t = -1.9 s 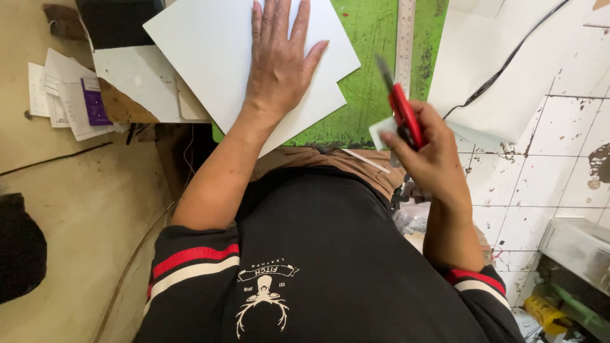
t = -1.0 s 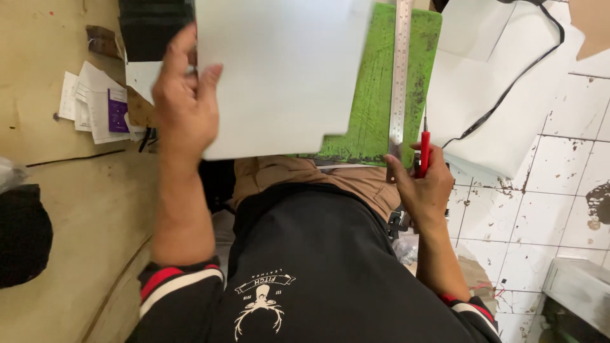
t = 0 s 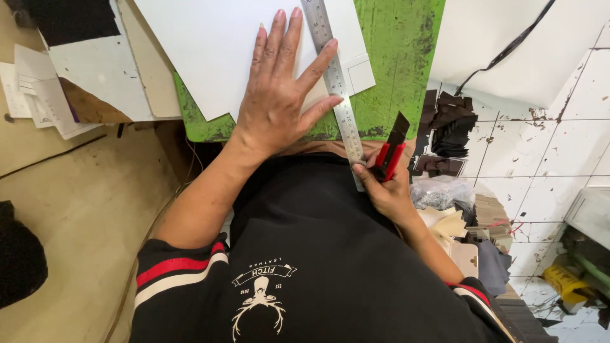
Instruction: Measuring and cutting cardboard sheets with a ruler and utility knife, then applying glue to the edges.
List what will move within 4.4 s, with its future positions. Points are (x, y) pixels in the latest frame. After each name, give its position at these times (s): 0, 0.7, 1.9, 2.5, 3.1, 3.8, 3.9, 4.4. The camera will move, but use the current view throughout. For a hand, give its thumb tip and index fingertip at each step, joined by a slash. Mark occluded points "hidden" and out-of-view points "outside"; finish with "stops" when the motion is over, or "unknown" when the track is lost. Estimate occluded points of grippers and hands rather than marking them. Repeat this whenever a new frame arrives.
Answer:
red utility knife: (390, 152) (390, 152) (424, 136) (401, 134) (384, 121) (379, 120) (378, 120) (371, 118)
left hand: (345, 96)/(335, 40) (349, 109)/(336, 37) stops
right hand: (357, 165)/(369, 168) (356, 165)/(369, 168) (394, 149)/(407, 137) (385, 152)/(411, 116) (374, 148)/(394, 115) (371, 145)/(388, 113) (370, 145)/(388, 113) (365, 145)/(380, 112)

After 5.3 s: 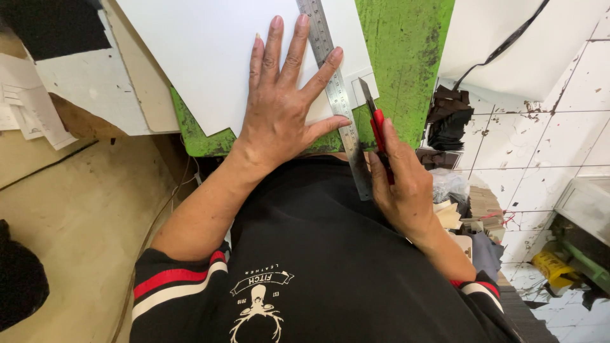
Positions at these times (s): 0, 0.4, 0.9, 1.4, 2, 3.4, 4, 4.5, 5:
white cardboard sheet: (244, 43) (244, 43) (244, 43) (244, 43) (244, 43) (244, 43) (253, 32) (261, 64) (269, 58)
red utility knife: (377, 129) (367, 129) (365, 127) (361, 120) (366, 142) (444, 96) (394, 162) (438, 157) (442, 137)
steel ruler: (336, 91) (335, 90) (336, 91) (335, 90) (336, 91) (335, 87) (354, 63) (418, 40) (406, 16)
small white cardboard offcut: hidden hidden hidden hidden hidden (402, 134) (392, 167) (385, 189) (385, 189)
left hand: (355, 123)/(342, 50) (355, 122)/(343, 51) (355, 123)/(342, 51) (352, 124)/(341, 49) (354, 122)/(342, 49) (352, 123)/(343, 52) (269, 1)/outside outside outside
right hand: (372, 155)/(387, 123) (364, 157)/(378, 124) (363, 154)/(375, 122) (363, 156)/(368, 120) (367, 177)/(374, 148) (398, 136)/(424, 127) (366, 171)/(388, 165) (393, 161)/(420, 161) (395, 146)/(419, 141)

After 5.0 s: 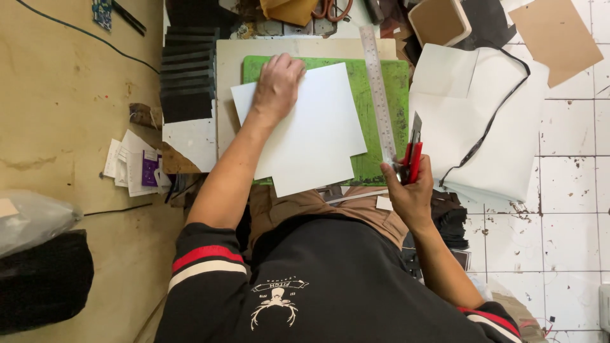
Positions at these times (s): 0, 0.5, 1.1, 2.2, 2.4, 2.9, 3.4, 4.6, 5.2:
red utility knife: (413, 157) (376, 163) (372, 150) (317, 137) (310, 136) (307, 133) (316, 115) (327, 92) (332, 93)
steel ruler: (378, 100) (335, 119) (328, 116) stops
left hand: (304, 74)/(303, 67) (340, 123)/(340, 114) (360, 141)/(359, 134) (320, 136)/(321, 143) (311, 136)/(311, 142) (310, 133)/(310, 138) (323, 118)/(317, 123) (332, 91)/(327, 97) (332, 92)/(328, 98)
right hand: (384, 166)/(399, 164) (370, 170)/(368, 173) (374, 151)/(362, 156) (329, 172)/(330, 157) (322, 172)/(332, 159) (320, 161)/(332, 154) (323, 146)/(342, 145) (330, 124)/(348, 129) (335, 121)/(349, 126)

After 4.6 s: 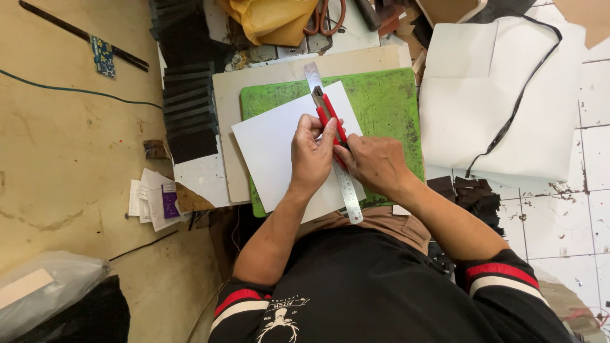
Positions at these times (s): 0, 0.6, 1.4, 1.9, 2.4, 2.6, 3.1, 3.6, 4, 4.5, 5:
red utility knife: (329, 119) (334, 118) outside hidden hidden hidden hidden hidden hidden hidden hidden
steel ruler: (334, 143) (334, 143) (334, 143) (334, 143) (334, 143) (334, 143) (334, 143) (334, 143) (343, 146) (347, 139) (339, 158)
left hand: (333, 120)/(329, 124) (334, 117)/(331, 122) (305, 100)/(314, 98) (314, 95)/(318, 95) (318, 92)/(320, 99) (318, 94)/(319, 101) (326, 105)/(323, 114) (299, 98)/(308, 99) (301, 99)/(307, 97) (302, 99)/(309, 99) (304, 113)/(307, 108)
right hand: (335, 151)/(356, 153) (340, 148)/(356, 151) (343, 38)/(356, 41) unknown

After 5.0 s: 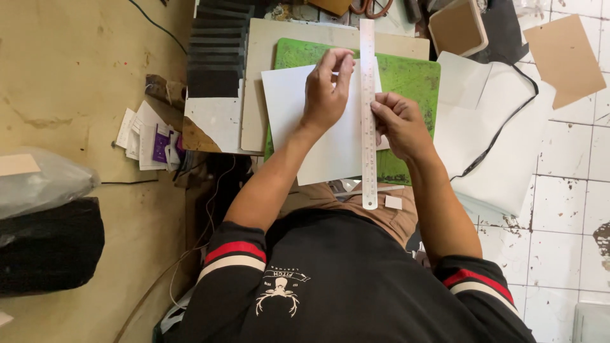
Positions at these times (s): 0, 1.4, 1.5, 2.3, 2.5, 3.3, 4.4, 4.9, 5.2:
white cardboard sheet: (324, 119) (324, 119) (324, 119) (324, 119) (324, 119) (329, 117) (335, 93) (339, 105) (333, 104)
steel ruler: (368, 114) (233, 104) (232, 96) (228, 92) (231, 90) hidden hidden hidden hidden
green cutting mat: (393, 95) (393, 95) (393, 95) (393, 95) (393, 95) (389, 119) (476, 162) (469, 201) (462, 232)
left hand: (348, 60)/(351, 59) outside outside outside outside (288, 109)/(259, 88) (273, 82)/(274, 76) (286, 86)/(282, 83) (342, 189)/(299, 158)
right hand: (372, 102)/(366, 107) (229, 60)/(223, 79) (228, 61)/(222, 79) (222, 60)/(218, 78) (222, 60)/(219, 79) (432, 106)/(433, 109) (569, 194)/(576, 186) unknown

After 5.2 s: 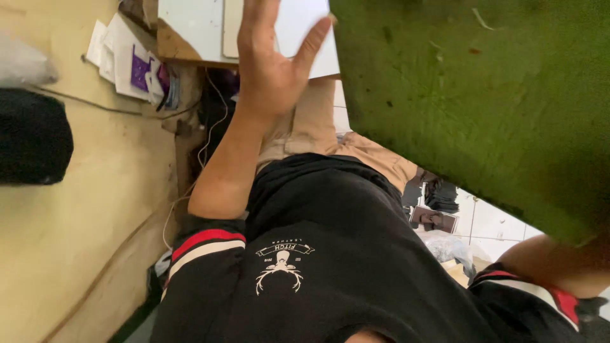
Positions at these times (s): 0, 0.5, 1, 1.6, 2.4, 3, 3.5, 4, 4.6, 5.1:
green cutting mat: (477, 100) (223, 96) (254, 93) hidden hidden hidden hidden (309, 85) stops
small white cardboard offcut: (392, 139) (392, 139) (392, 139) (392, 139) hidden hidden hidden (401, 241) (413, 257) (430, 238)
left hand: (335, 43)/outside (184, 101)/(91, 85) (230, 93)/(233, 84) (260, 22)/(262, 23) (236, 29)/(233, 21) (316, 61)/(313, 47) (381, 138)/(396, 120) (412, 186)/(422, 174) (437, 187)/(447, 176) (442, 193)/(446, 181)
right hand: (542, 145)/(563, 150) (267, 122)/(259, 97) (246, 84)/(234, 79) (270, 87)/(275, 91) (284, 56)/(288, 50) (366, 125)/(378, 111) (421, 169)/(420, 167) (403, 235)/(402, 235) (416, 256)/(417, 261) (426, 258)/(435, 266)

